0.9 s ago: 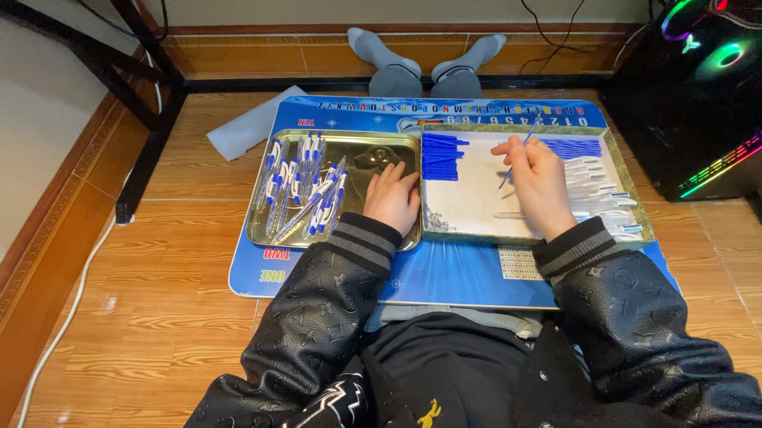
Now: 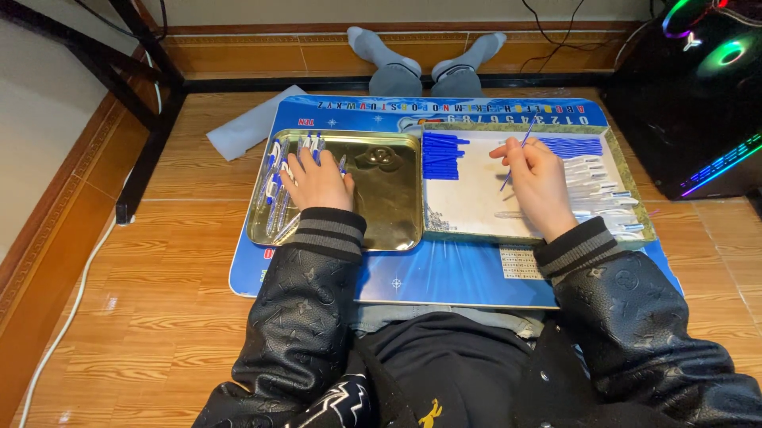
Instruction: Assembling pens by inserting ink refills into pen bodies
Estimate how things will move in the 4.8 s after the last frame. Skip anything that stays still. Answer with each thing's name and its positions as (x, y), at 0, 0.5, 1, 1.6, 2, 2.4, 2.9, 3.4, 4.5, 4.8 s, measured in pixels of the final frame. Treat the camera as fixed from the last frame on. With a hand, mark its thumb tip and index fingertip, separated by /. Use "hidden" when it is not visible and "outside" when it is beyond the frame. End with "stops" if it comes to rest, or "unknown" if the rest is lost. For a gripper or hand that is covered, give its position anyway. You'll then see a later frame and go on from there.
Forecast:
thin blue ink refill: (516, 159) (517, 158) (522, 154) (521, 155) (524, 147) (517, 152) (475, 160) (466, 159) (484, 129) (498, 114)
clear pen body with white clip: hidden hidden (349, 170) (410, 189) (425, 176) (434, 169) (434, 168) (431, 166) (429, 178) (427, 190)
blue pen plunger: hidden hidden hidden (415, 147) (407, 140) (393, 148) (400, 143) (394, 140) (412, 128) (445, 139)
left hand: (346, 179)/(329, 166) (348, 178)/(336, 174) (356, 167)/(348, 169) (410, 147)/(423, 149) (411, 152)/(420, 144) (408, 152)/(411, 142) (422, 157)/(426, 152) (418, 153)/(418, 145) (424, 154)/(430, 149) (437, 168)/(441, 163)
right hand: (510, 142)/(495, 164) (512, 141)/(496, 161) (513, 140)/(497, 161) (515, 138)/(504, 169) (516, 136)/(497, 159) (514, 137)/(494, 155) (457, 149)/(441, 150) (451, 150)/(438, 156) (476, 121)/(455, 132) (480, 127)/(457, 114)

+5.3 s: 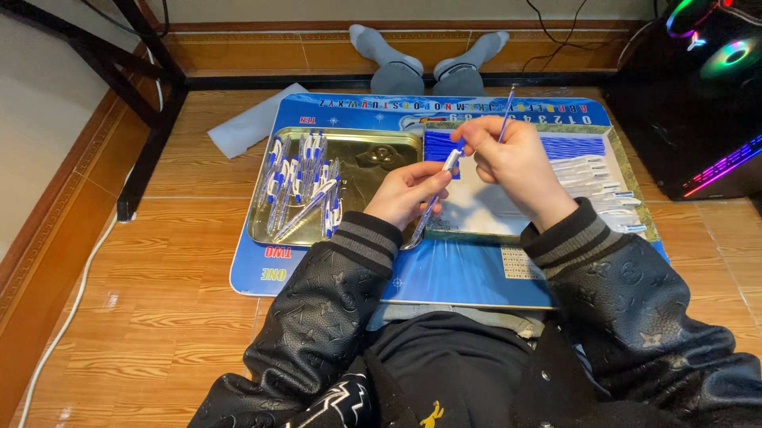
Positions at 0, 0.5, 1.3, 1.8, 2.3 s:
thin blue ink refill: (506, 119) (512, 90) (444, 116) (470, 120) (458, 124)
blue pen plunger: (461, 145) (468, 114) hidden hidden hidden
left hand: (448, 175)/(451, 170) (429, 159)/(447, 167) stops
right hand: (469, 121)/(459, 134) (474, 113)/(473, 103) (439, 138)/(436, 133) (461, 137)/(456, 130) (454, 143)/(454, 137)

